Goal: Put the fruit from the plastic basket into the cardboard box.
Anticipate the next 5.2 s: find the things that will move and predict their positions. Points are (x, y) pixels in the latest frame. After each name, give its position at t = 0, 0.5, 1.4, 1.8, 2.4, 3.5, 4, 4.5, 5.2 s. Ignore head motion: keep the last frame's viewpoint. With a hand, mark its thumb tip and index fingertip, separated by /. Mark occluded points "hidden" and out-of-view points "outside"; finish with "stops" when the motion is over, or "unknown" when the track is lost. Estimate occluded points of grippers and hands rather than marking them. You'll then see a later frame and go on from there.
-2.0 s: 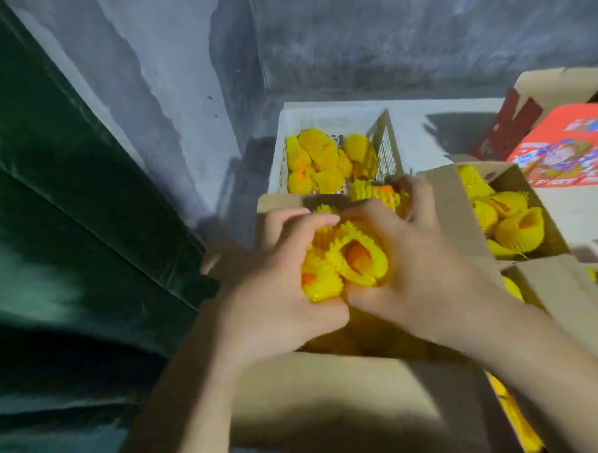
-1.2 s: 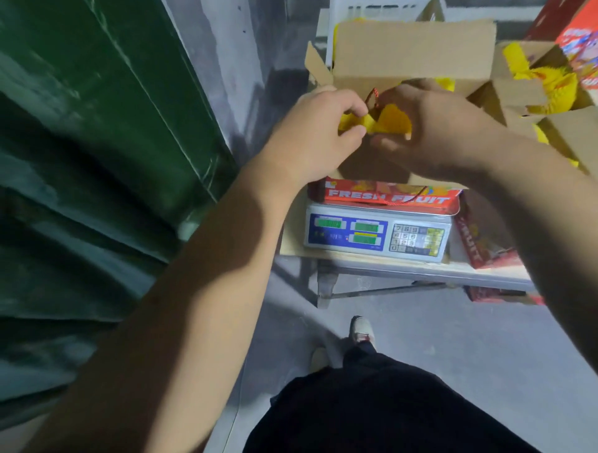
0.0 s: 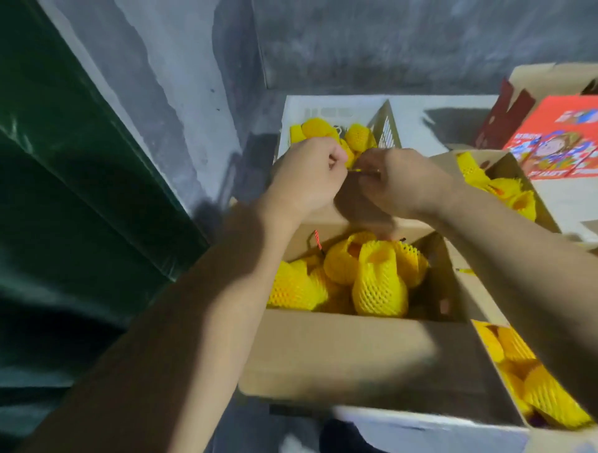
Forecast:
handful of yellow-netted fruit: (329, 174) (329, 174) (334, 173) (333, 175) (333, 171) (339, 170) (310, 197) (285, 221) (353, 115)
handful of yellow-netted fruit: (360, 138) (360, 138) (354, 162) (362, 187) (364, 185) (373, 187) (370, 194) (367, 202) (388, 101)
single yellow-netted fruit: hidden (335, 224) (335, 224) (335, 224) (335, 224) (335, 224) (306, 228) (281, 232) (327, 160)
left hand: (337, 164)/(347, 166) (341, 176)/(334, 180) (326, 188)/(332, 167) (345, 192)/(330, 170) (335, 192)/(336, 176) (341, 193)/(342, 165) unknown
right hand: (366, 178)/(356, 167) (353, 182)/(347, 158) (343, 171)/(349, 150) (347, 190)/(361, 160) (354, 198)/(348, 180) (353, 203)/(349, 189) unknown

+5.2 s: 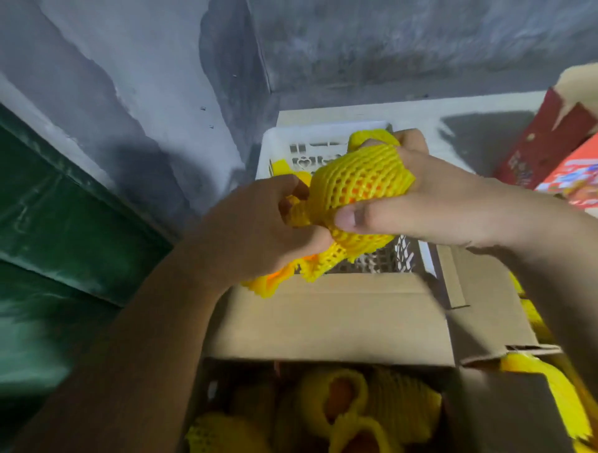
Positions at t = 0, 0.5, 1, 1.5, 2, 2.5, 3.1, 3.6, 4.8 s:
open cardboard fruit box: (327, 383) (327, 383) (327, 383) (327, 383) (327, 383) (327, 383) (327, 383) (327, 383) (380, 336)
handful of yellow-netted fruit: (299, 224) outside hidden hidden hidden hidden hidden hidden hidden
handful of yellow-netted fruit: (360, 191) outside outside outside outside outside outside outside outside
single yellow-netted fruit: (273, 276) outside outside outside outside hidden hidden hidden hidden
left hand: (327, 232)/(317, 210) outside/(271, 390) outside/(211, 404) outside outside outside outside outside (191, 307)/(178, 363)
right hand: (344, 224)/(337, 202) outside/(351, 434) outside/(403, 449) outside outside outside outside outside outside

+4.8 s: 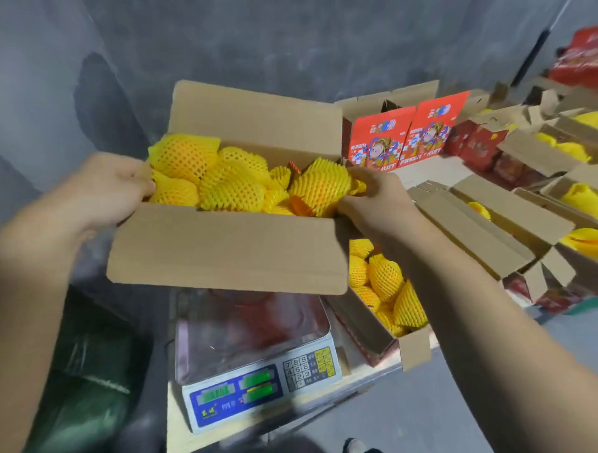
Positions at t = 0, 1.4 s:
open cardboard fruit box: (248, 201) (397, 161)
left hand: (152, 187)/(153, 199) (378, 161)/(377, 155)
right hand: (345, 209)/(339, 176) (408, 176)/(413, 174)

